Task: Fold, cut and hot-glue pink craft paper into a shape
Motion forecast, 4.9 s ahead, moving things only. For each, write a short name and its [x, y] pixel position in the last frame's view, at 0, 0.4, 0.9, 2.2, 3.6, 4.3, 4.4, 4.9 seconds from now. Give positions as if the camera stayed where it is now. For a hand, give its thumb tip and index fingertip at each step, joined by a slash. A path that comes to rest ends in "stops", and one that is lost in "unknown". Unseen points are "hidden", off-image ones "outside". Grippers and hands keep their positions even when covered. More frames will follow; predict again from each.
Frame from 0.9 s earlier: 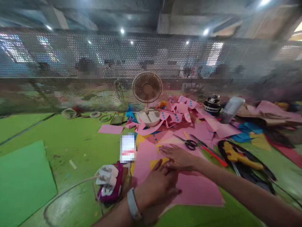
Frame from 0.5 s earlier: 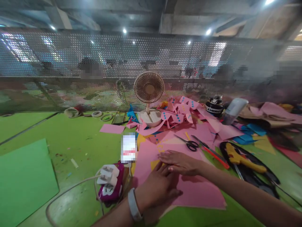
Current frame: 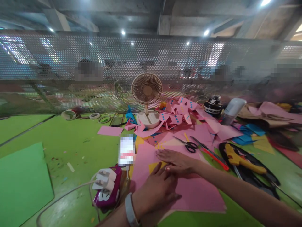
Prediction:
pink paper sheet: [158, 169] [158, 169] [158, 169] [158, 169] [158, 169] [170, 167] [170, 168] [174, 171]
yellow paper strip: [157, 167] [157, 167] [157, 167] [170, 134] stops
left hand: [182, 200]/[180, 176] [183, 199]/[181, 175] [183, 200]/[180, 172] [183, 191]/[186, 185] [187, 216]/[185, 179] [186, 194]/[189, 186] [187, 197]/[186, 182] [178, 185]/[176, 196]
right hand: [165, 171]/[156, 157] [163, 169]/[154, 155] [159, 162]/[152, 149] [179, 133]/[177, 135] [190, 163]/[186, 150] [202, 176]/[203, 179] [202, 178]/[205, 180] [207, 170]/[208, 174]

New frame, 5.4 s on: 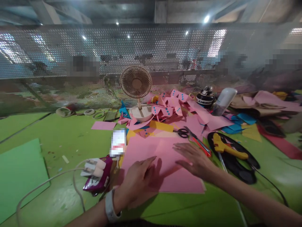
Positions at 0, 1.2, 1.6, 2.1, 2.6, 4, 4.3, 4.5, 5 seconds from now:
left hand: [153, 168]/[157, 158] [162, 187]/[166, 161] [152, 175]/[163, 163] [151, 173]/[160, 159] [149, 173]/[160, 163] unknown
right hand: [178, 161]/[172, 148] [178, 182]/[169, 154] [178, 186]/[168, 156] [176, 186]/[168, 158] [175, 184]/[168, 158] [179, 183]/[171, 156] stops

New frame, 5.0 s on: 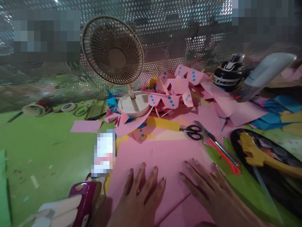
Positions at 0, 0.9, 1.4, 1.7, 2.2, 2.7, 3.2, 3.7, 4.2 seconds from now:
pink paper sheet: [161, 177] [161, 177] [161, 177] [161, 177] [161, 177] [161, 177] [161, 177] [161, 177] [155, 169]
left hand: [151, 200]/[165, 184] outside/[187, 194] outside/[176, 190] outside/[162, 210] outside outside outside outside outside
right hand: [192, 222]/[181, 179] outside/[181, 178] outside/[181, 179] [199, 222]/[188, 172] [203, 207]/[196, 162] outside/[164, 206] [201, 196]/[203, 160] [197, 191]/[182, 177] [198, 199]/[183, 188]

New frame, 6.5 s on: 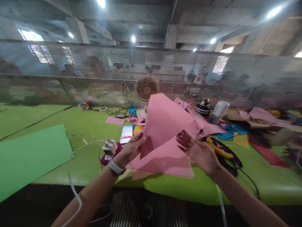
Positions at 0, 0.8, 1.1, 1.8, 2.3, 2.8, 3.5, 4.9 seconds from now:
pink paper sheet: [166, 123] [161, 144] [160, 140] [165, 156] [164, 147] [163, 147] [164, 143] [161, 146]
left hand: [149, 139]/[150, 135] [143, 160]/[150, 149] [149, 159]/[154, 146] [142, 165]/[153, 161] [147, 154]/[145, 157] [146, 148]/[145, 149] [161, 159]/[165, 147] [170, 176]/[169, 154]
right hand: [194, 140]/[185, 132] [185, 145]/[177, 141] [183, 136]/[176, 131] [186, 164]/[176, 156] [180, 161]/[179, 162] [178, 150]/[185, 155] [177, 149]/[182, 152] [171, 171]/[169, 151]

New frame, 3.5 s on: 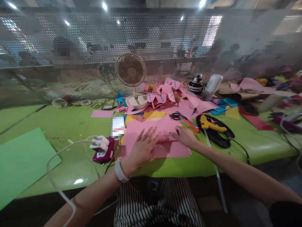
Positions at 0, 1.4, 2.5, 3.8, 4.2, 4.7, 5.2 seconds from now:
left hand: [157, 146]/[159, 133] [168, 161]/[164, 139] [162, 160]/[154, 138] [166, 159]/[164, 140] [166, 160]/[163, 140] [161, 164]/[160, 141] [145, 168]/[142, 144]
right hand: [172, 132]/[177, 135] [168, 155]/[165, 136] [167, 156]/[161, 139] [174, 133]/[174, 127] [167, 141]/[164, 130] [171, 158]/[167, 136] [177, 155]/[174, 137]

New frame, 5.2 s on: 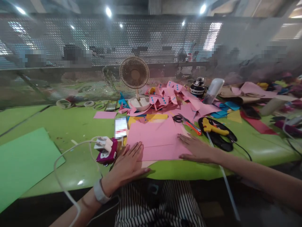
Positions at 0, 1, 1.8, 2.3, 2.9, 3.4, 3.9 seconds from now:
left hand: [148, 170]/[145, 145] [147, 170]/[145, 145] [170, 145]/[160, 150] [159, 147]/[148, 151] [146, 148]/[136, 159] [156, 145]/[153, 145] [166, 160]/[165, 143]
right hand: [180, 157]/[177, 139] [175, 145]/[185, 146] [169, 146]/[177, 145] [169, 145]/[176, 145] [168, 146]/[177, 146] [166, 146]/[173, 145] [191, 128]/[191, 125]

